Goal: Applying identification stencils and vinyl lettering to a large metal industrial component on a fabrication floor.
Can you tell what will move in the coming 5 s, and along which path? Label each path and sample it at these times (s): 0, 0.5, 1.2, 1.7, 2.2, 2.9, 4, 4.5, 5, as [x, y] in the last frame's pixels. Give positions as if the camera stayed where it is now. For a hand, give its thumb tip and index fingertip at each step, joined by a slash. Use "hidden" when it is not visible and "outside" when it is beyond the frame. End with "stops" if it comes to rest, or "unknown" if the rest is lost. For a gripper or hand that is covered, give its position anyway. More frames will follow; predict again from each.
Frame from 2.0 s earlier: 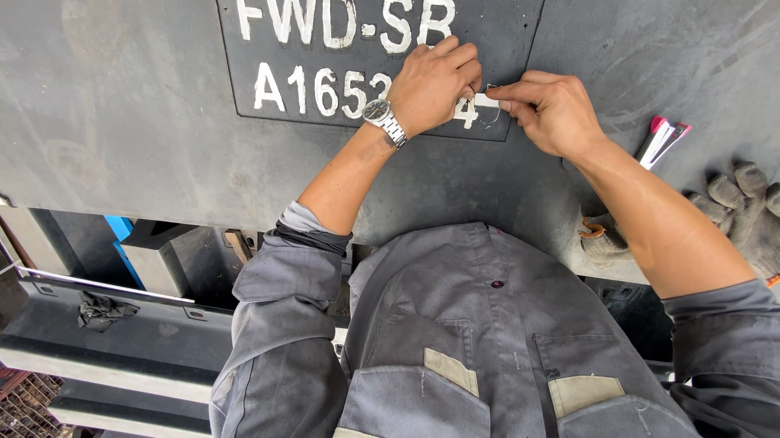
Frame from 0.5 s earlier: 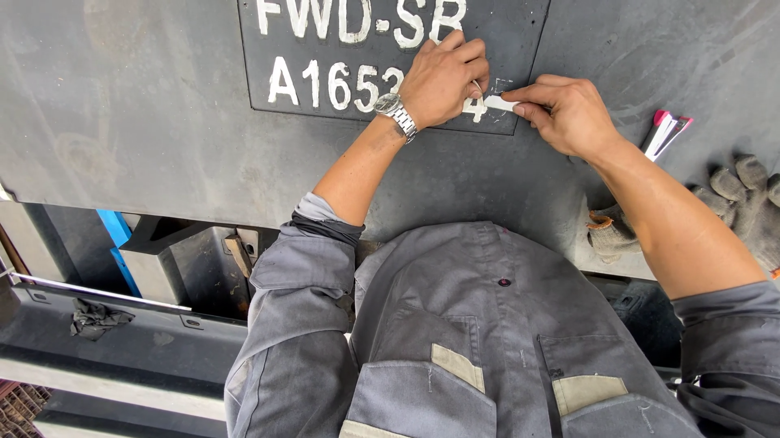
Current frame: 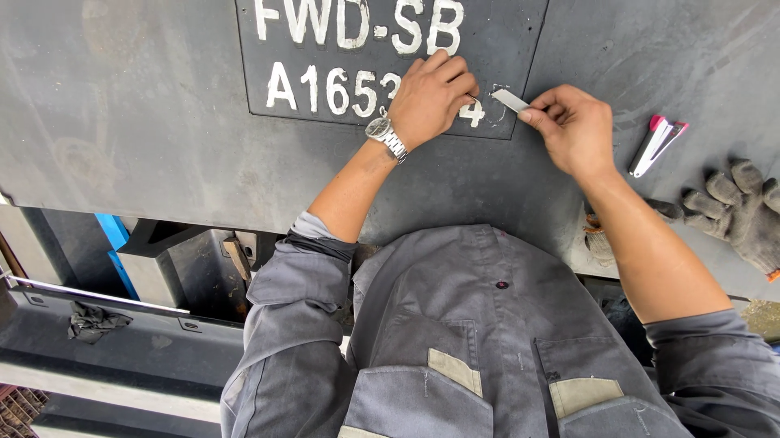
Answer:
silver utility knife blade: [512, 101] [495, 109] [517, 103] [518, 107] [515, 107] [517, 110] [518, 113] [515, 99] [505, 85]
left hand: [475, 101]/[470, 96] [474, 100]/[469, 93] [508, 84]/[502, 76] [512, 81]/[515, 79] [511, 81]/[513, 80] [506, 86]/[509, 81] [510, 77]/[510, 79] [499, 87]/[493, 83] [484, 87]/[485, 82]
right hand: [523, 113]/[535, 109] [507, 124]/[509, 112] [532, 113]/[540, 112] [526, 120]/[529, 121] [522, 122]/[527, 117] [523, 122]/[528, 117] [526, 124]/[528, 118] [525, 106]/[536, 111] [522, 88]/[525, 85]

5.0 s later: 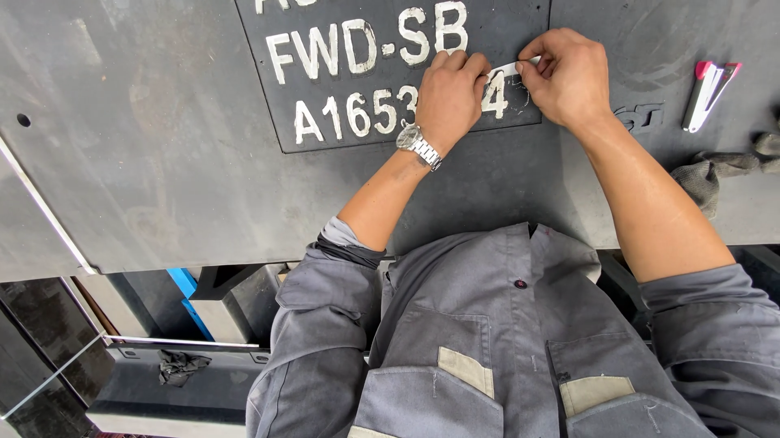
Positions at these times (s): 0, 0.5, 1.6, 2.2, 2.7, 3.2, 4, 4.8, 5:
silver utility knife blade: [507, 69] [484, 82] [480, 87] [469, 97] [459, 105] [468, 95] [483, 88] stops
left hand: [485, 76]/[485, 72] [467, 90]/[468, 87] [464, 102]/[466, 97] [460, 119]/[459, 113] [452, 125]/[450, 122] [454, 116]/[453, 114] [462, 88]/[464, 88] stops
right hand: [526, 68]/[528, 65] [499, 66]/[504, 61] [495, 71]/[501, 66] [478, 76]/[482, 71] [466, 83]/[466, 74] [477, 74]/[482, 67] [502, 79]/[504, 78] stops

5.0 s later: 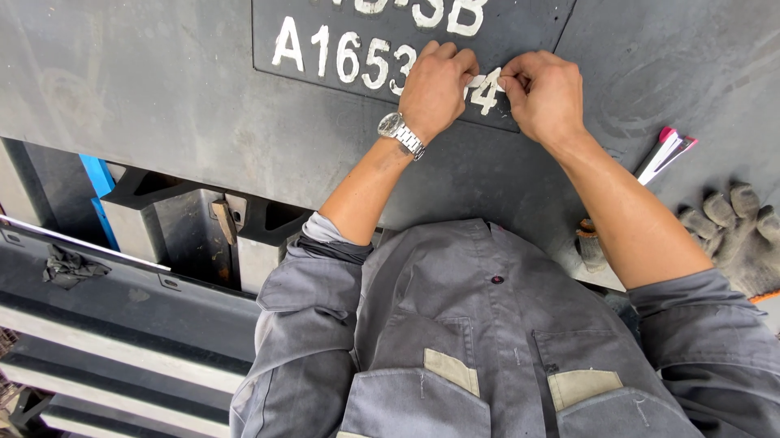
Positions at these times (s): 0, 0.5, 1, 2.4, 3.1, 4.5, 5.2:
silver utility knife blade: [485, 83] [485, 82] [486, 85] [477, 88] [463, 93] [459, 92] [454, 90]
left hand: [467, 77]/[471, 75] [465, 75]/[469, 74] [464, 85]/[467, 84] [462, 89]/[467, 86] [447, 107]/[449, 103] [444, 111]/[445, 107] [440, 110]/[440, 104]
right hand: [503, 79]/[507, 76] [503, 76]/[506, 75] [505, 83]/[508, 77] [501, 81]/[499, 73] [479, 75]/[477, 70] [469, 73]/[468, 66] [464, 73]/[471, 66]

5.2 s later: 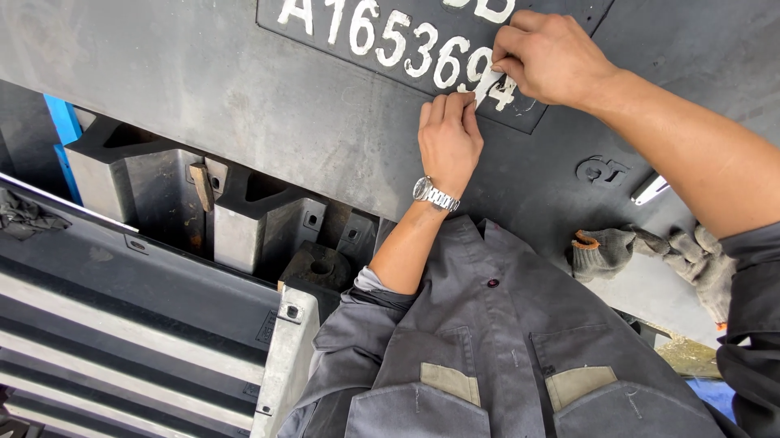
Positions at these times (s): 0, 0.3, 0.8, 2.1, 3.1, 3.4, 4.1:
silver utility knife blade: [486, 83] [485, 83] [486, 81] [496, 91] [511, 90] stops
left hand: [469, 102]/[471, 96] [472, 105]/[473, 100] [472, 101]/[474, 97] [477, 97]/[479, 92] [484, 83]/[488, 80] [486, 84]/[489, 80] [487, 78]/[492, 76]
right hand: [499, 65]/[508, 59] [494, 62]/[495, 57] [497, 60]/[497, 52] [514, 71]/[516, 64] [531, 88]/[536, 81] [532, 87]/[536, 83] [533, 94]/[536, 90]

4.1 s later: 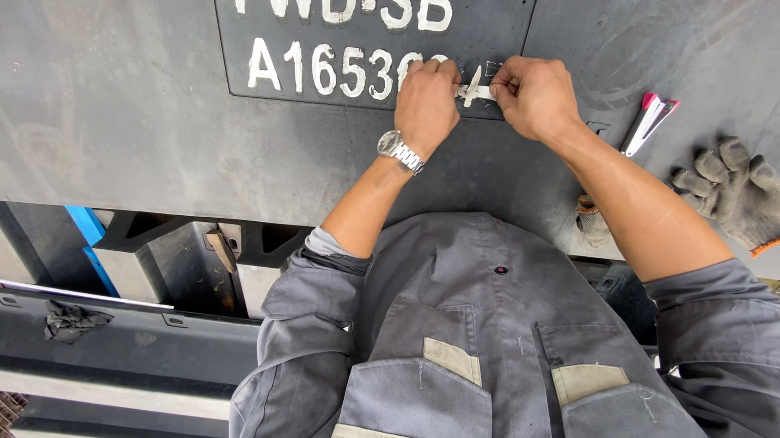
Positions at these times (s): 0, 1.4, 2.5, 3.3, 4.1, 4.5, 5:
silver utility knife blade: [477, 91] [475, 94] [472, 97] [468, 103] [524, 178] [536, 182] [536, 182]
white numeral 4: [470, 88] [470, 88] [470, 88] [470, 88] [486, 69] [495, 75] [460, 180]
left hand: [451, 85]/[454, 82] [451, 86]/[452, 85] [446, 95]/[450, 94] [445, 92]/[446, 94] [474, 89]/[476, 79] [497, 82]/[497, 68] [470, 177]/[460, 170]
right hand: [498, 90]/[501, 86] [495, 92]/[500, 89] [494, 94]/[496, 92] [490, 102]/[494, 98] [545, 184]/[546, 182] [571, 177]/[583, 167] [592, 129]/[631, 137]

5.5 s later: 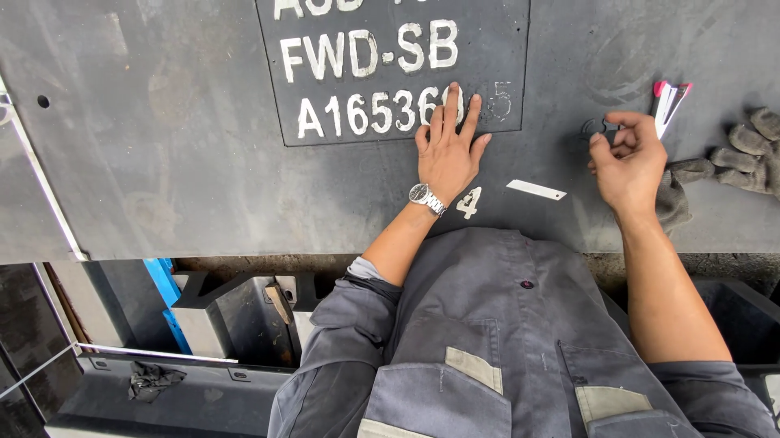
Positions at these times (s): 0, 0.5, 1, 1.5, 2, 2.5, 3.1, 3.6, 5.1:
dark gray numeral 5: [601, 129] [484, 133] [483, 112] [475, 106] [473, 101] [471, 101] [471, 100] [478, 105] [478, 105]
pink and silver stapler: [668, 107] [668, 107] [668, 107] [668, 107] [668, 107] [668, 107] [668, 107] [668, 107] [652, 107]
left hand: [485, 138]/[474, 98] [486, 143]/[481, 128] [476, 132]/[473, 136] [464, 128]/[459, 125] [471, 122]/[464, 113] [471, 123]/[464, 113] [477, 126]/[462, 105] [462, 127]/[447, 104] [479, 129]/[461, 119]
right hand: [595, 135]/[609, 120] [497, 126]/[502, 125] [493, 97]/[492, 91] [476, 89]/[483, 80] [482, 95]/[484, 79] [481, 94]/[483, 79] [624, 101]/[628, 99] [683, 134]/[685, 132] [641, 134]/[667, 136]

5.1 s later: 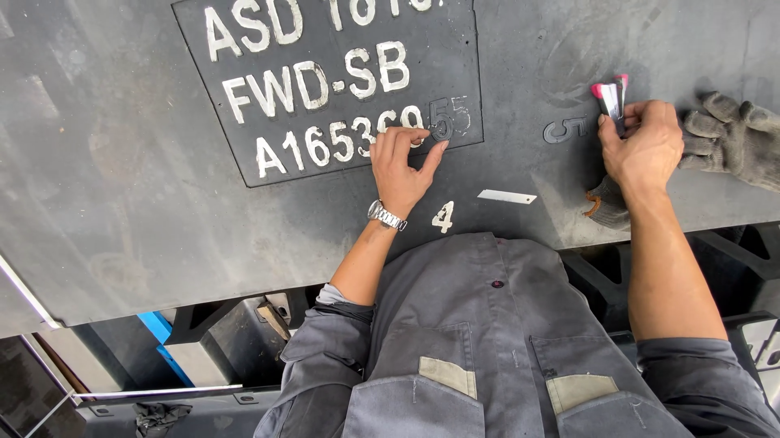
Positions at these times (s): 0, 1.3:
pink and silver stapler: [612, 100] [464, 162]
left hand: [446, 144]/[426, 137] [463, 172]/[450, 164]
right hand: [606, 124]/[630, 123] [475, 162]/[482, 162]

